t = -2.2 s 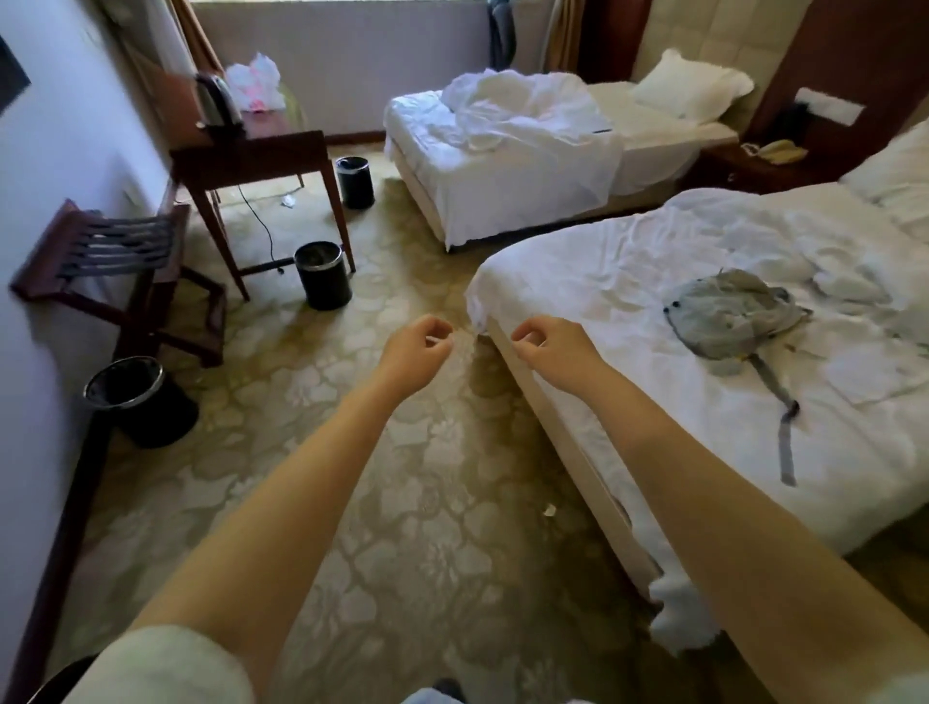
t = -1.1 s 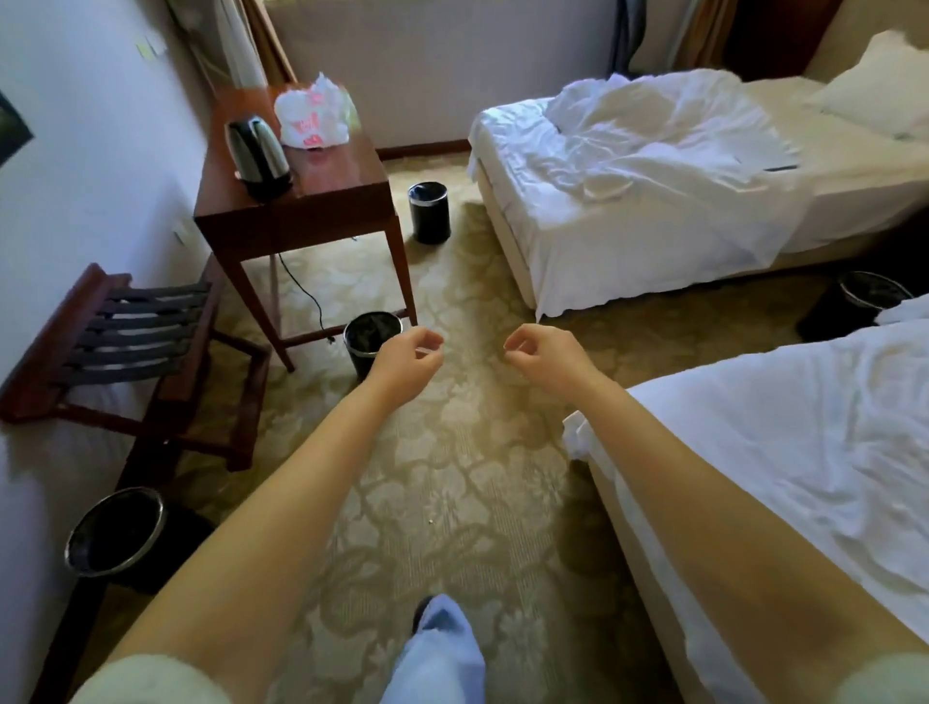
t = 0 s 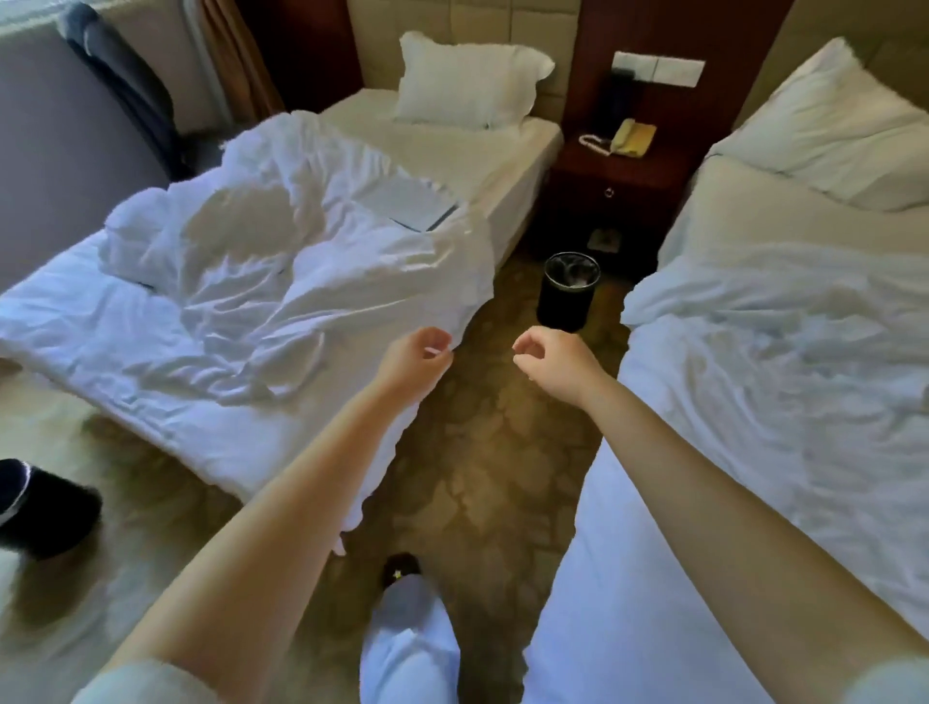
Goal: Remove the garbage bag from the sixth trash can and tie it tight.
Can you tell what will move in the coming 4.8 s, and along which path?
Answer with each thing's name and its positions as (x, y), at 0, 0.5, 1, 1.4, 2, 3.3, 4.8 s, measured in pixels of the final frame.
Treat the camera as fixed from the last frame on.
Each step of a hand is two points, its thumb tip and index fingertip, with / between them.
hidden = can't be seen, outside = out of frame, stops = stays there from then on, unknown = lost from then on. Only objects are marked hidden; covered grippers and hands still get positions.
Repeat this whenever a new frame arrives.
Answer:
black trash can ring with silver rim: (572, 271) (572, 271) (572, 271) (572, 271) (572, 271) (569, 267) (629, 243)
left hand: (448, 347)/(453, 341) (486, 190)/(492, 191) (540, 153)/(545, 155) (559, 152)/(563, 156) (559, 234)/(561, 235) (549, 253)/(553, 249) (609, 224)/(612, 211)
right hand: (514, 350)/(514, 344) (535, 216)/(536, 216) (579, 171)/(581, 174) (599, 163)/(601, 164) (591, 250)/(597, 248) (593, 270)/(603, 264) (648, 254)/(655, 245)

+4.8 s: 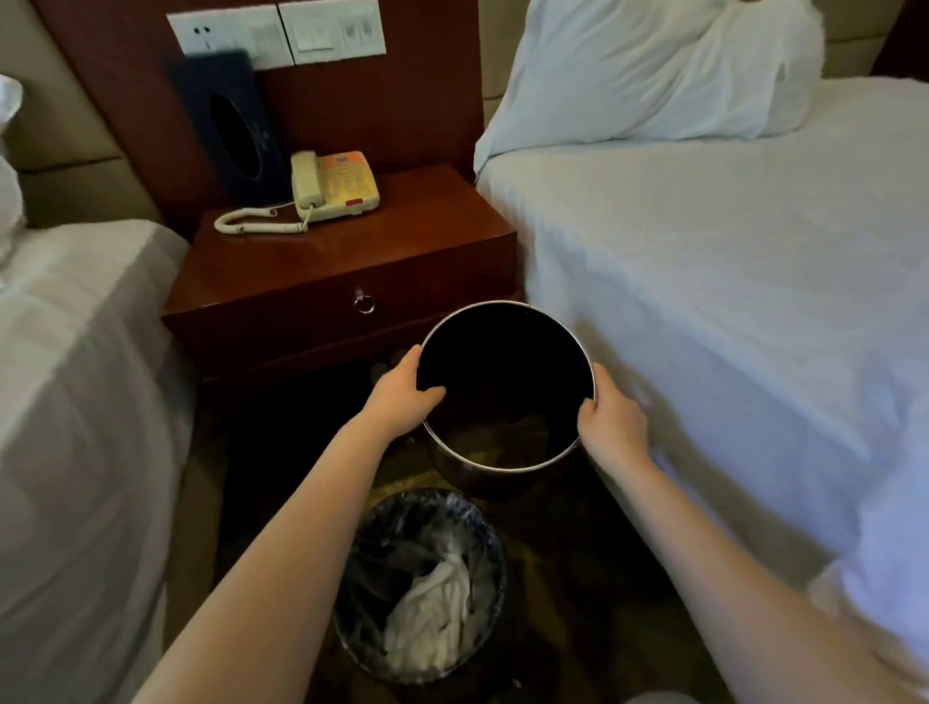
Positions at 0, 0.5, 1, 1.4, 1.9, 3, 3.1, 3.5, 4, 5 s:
black trash can ring with silver rim: (507, 389) (497, 426) stops
translucent garbage bag with tissues: (422, 586) (422, 586) (425, 586) (409, 589) (416, 597) (431, 607) (434, 596) (431, 604) stops
left hand: (444, 383)/(418, 341) (464, 451)/(440, 425) (403, 520)/(382, 494) (349, 523)/(350, 533) (378, 534)/(374, 530) (389, 542)/(368, 530) (403, 545)/(363, 516) (414, 574)/(367, 521) (400, 551)/(382, 531) (355, 613)/(352, 609)
right hand: (592, 402)/(582, 367) (557, 446)/(565, 419) (482, 469)/(490, 471) (488, 508)/(485, 516) (459, 520)/(463, 523) (440, 552)/(462, 537) (440, 510)/(460, 483) (436, 531)/(437, 535) (419, 545)/(430, 537) (473, 554)/(481, 544)

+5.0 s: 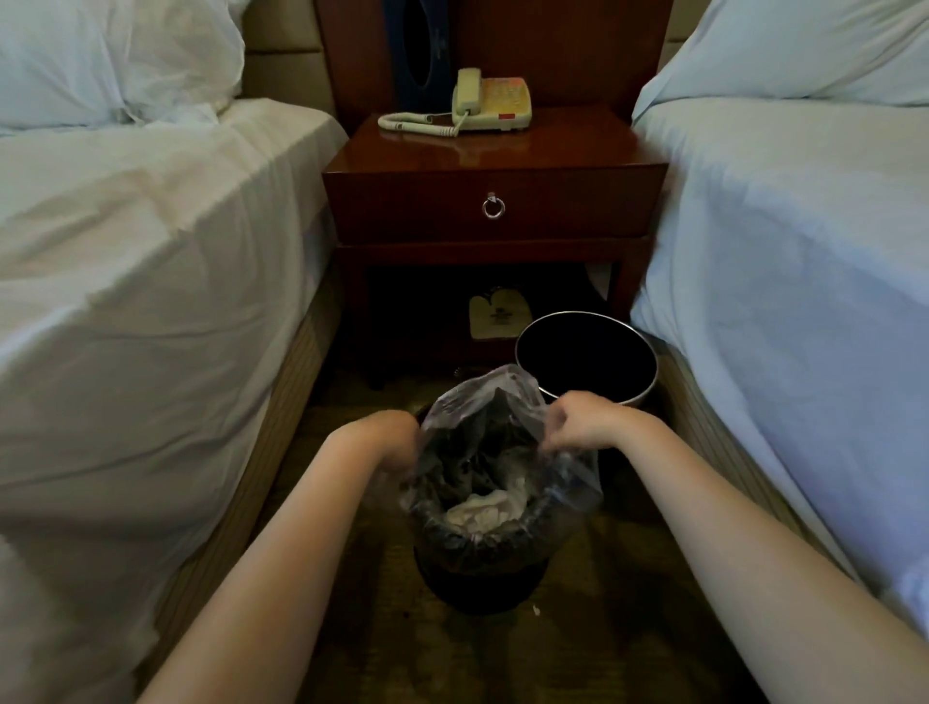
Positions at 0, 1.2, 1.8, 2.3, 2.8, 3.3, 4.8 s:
translucent garbage bag with tissues: (493, 467) (501, 428) (499, 421) (496, 421) (482, 426) (486, 444) (481, 465)
left hand: (417, 459)/(414, 457) (416, 377)/(418, 377) (449, 385)/(453, 347) (462, 365)/(451, 394) (417, 360)/(410, 385) (484, 399)/(485, 394) (444, 366)/(441, 328)
right hand: (537, 449)/(547, 443) (464, 430)/(484, 402) (482, 434)/(480, 434) (474, 407)/(483, 371) (542, 386)/(539, 389) (523, 401)/(512, 399) (418, 432)/(422, 370)

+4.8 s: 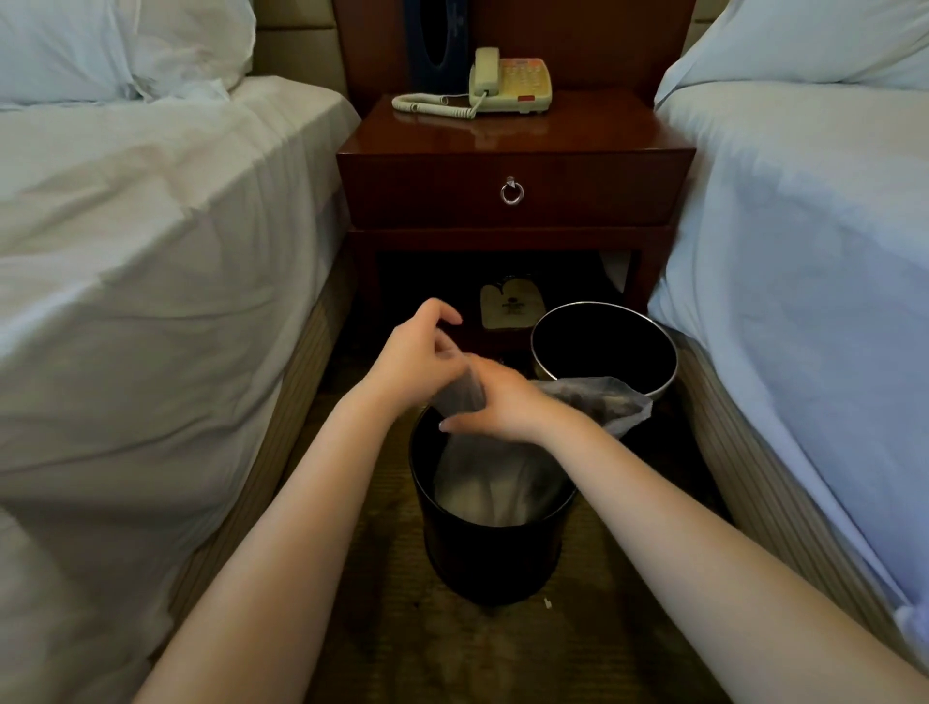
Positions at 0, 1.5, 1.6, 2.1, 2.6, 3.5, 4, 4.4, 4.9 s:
left hand: (464, 354)/(462, 315) (504, 370)/(507, 371) (487, 358)/(490, 358) (443, 407)/(428, 403) (467, 417)/(456, 408) (496, 398)/(507, 394) (541, 402)/(534, 379) (524, 403)/(531, 398) (506, 405)/(506, 402)
right hand: (436, 422)/(440, 359) (496, 446)/(494, 451) (492, 455)/(493, 460) (522, 418)/(519, 422) (528, 358)/(531, 366) (526, 371)/(527, 375) (502, 354)/(499, 350) (542, 381)/(507, 367) (522, 408)/(531, 415)

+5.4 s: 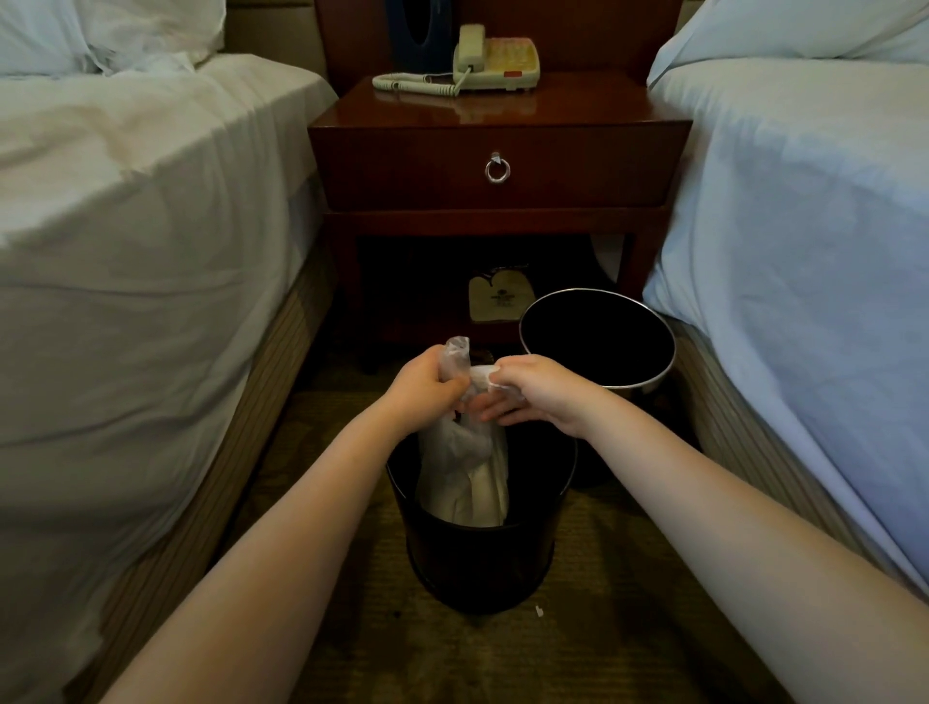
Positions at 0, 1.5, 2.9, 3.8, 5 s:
translucent garbage bag with tissues: (464, 450) (477, 449) (478, 455) (478, 447) (374, 367)
left hand: (467, 374)/(463, 373) (467, 372)/(465, 354) (437, 379)/(435, 386) (473, 399)/(466, 389) (349, 301)/(353, 296)
right hand: (488, 380)/(478, 389) (475, 397)/(486, 402) (500, 367)/(506, 369) (515, 341)/(518, 340) (405, 307)/(398, 310)

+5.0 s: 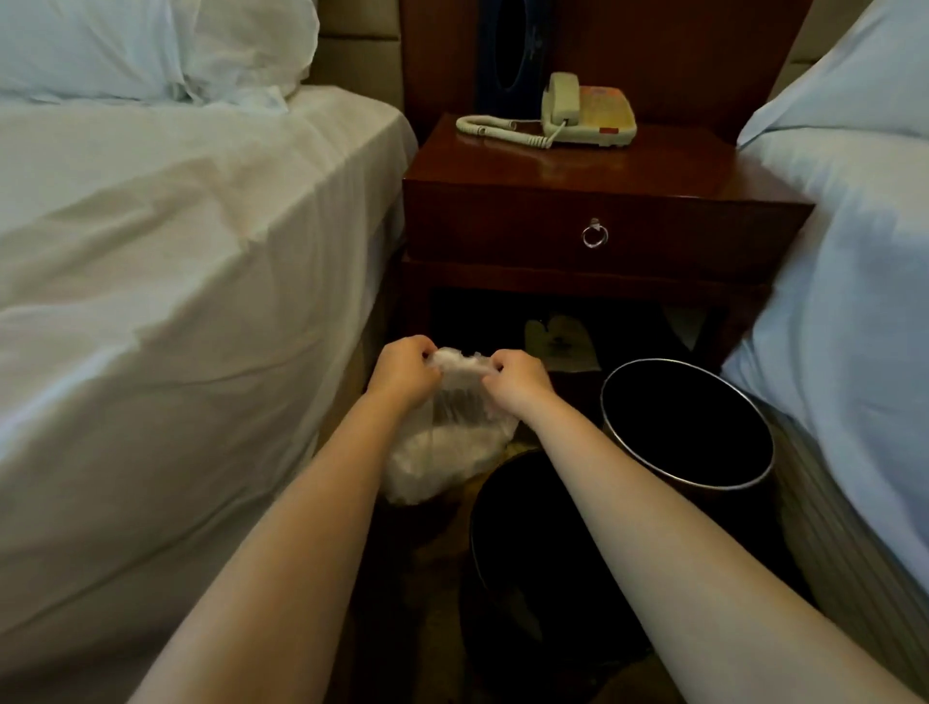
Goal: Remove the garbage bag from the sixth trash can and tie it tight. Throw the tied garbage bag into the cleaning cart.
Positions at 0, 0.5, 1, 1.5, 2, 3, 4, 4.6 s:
translucent garbage bag with tissues: (447, 433) (435, 457) (435, 457) (435, 457) hidden hidden hidden hidden
left hand: (433, 366)/(435, 360) (445, 410)/(431, 382) (541, 383)/(536, 369) (686, 401)/(679, 394) unknown
right hand: (489, 375)/(482, 379) (470, 417)/(478, 379) (595, 387)/(588, 382) (784, 407)/(769, 405) unknown

